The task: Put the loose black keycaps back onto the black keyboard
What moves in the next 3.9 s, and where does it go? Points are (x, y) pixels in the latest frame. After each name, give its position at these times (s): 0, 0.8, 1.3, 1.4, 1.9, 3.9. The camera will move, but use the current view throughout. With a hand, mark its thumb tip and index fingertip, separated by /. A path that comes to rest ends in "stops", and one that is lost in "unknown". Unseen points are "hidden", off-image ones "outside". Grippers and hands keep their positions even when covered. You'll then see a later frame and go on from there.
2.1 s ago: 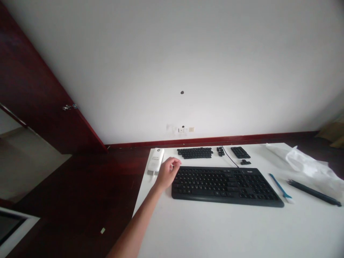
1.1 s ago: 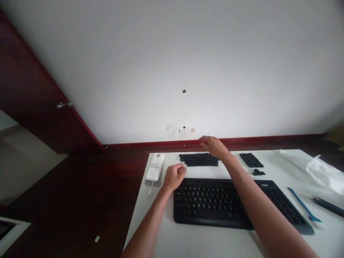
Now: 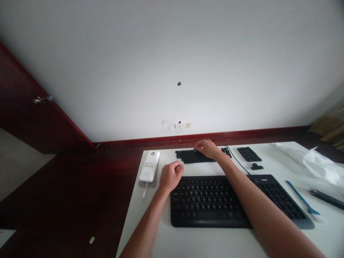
left hand: (182, 166)/(181, 173) (182, 166)/(182, 173) (182, 165)/(181, 173) (182, 165)/(181, 173) (182, 165)/(181, 173) (175, 161)/(175, 168)

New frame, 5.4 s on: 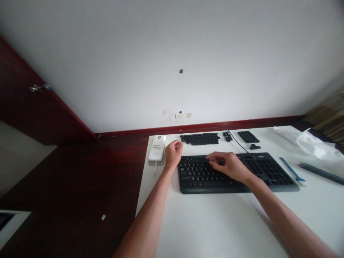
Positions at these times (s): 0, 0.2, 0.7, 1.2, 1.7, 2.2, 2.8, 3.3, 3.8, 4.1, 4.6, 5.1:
black keycap: (208, 160) (204, 163) (199, 168) (195, 175) (193, 178) stops
right hand: (210, 163)/(207, 160) (206, 165)/(202, 161) (201, 170)/(196, 166) (199, 176)/(192, 174) (196, 180)/(190, 178) (195, 179)/(190, 179) (197, 177)/(192, 178) (197, 175)/(195, 177) (195, 177)/(194, 178) stops

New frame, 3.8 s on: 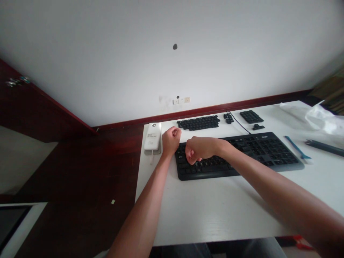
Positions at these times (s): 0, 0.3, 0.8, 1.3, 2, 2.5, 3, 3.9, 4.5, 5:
black keycap: (191, 130) (191, 130) (191, 130) (191, 130) (191, 130) (191, 130) (191, 130) (191, 130) (190, 134) (200, 157)
right hand: (193, 164)/(191, 164) (193, 164)/(192, 165) (194, 163)/(192, 166) (194, 164)/(190, 165) (191, 159)/(189, 161) (194, 159)/(194, 160) (204, 127)/(197, 126) (197, 132)/(191, 131) (194, 135)/(190, 135) (202, 155)/(199, 155)

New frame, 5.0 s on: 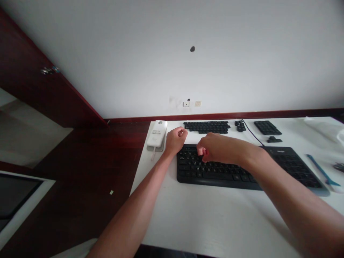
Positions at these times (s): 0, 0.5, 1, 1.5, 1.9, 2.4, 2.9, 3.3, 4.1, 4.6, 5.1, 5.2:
black keycap: (202, 156) (202, 145) (200, 155) (203, 147) (201, 155) (195, 165) (194, 166) (192, 166) (192, 168) hidden hidden hidden
right hand: (205, 159)/(201, 159) (207, 152)/(199, 150) (204, 159)/(198, 161) (205, 155)/(198, 155) (203, 161)/(196, 160) (203, 168)/(196, 169) (204, 167)/(197, 168) (204, 164)/(198, 170) (204, 164)/(198, 172) (201, 167)/(199, 163) stops

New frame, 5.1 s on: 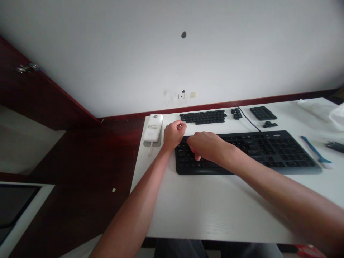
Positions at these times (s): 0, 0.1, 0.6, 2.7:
right hand: (201, 156)/(197, 152) (201, 157)/(197, 153) (206, 151)/(202, 156) (207, 118)/(199, 121)

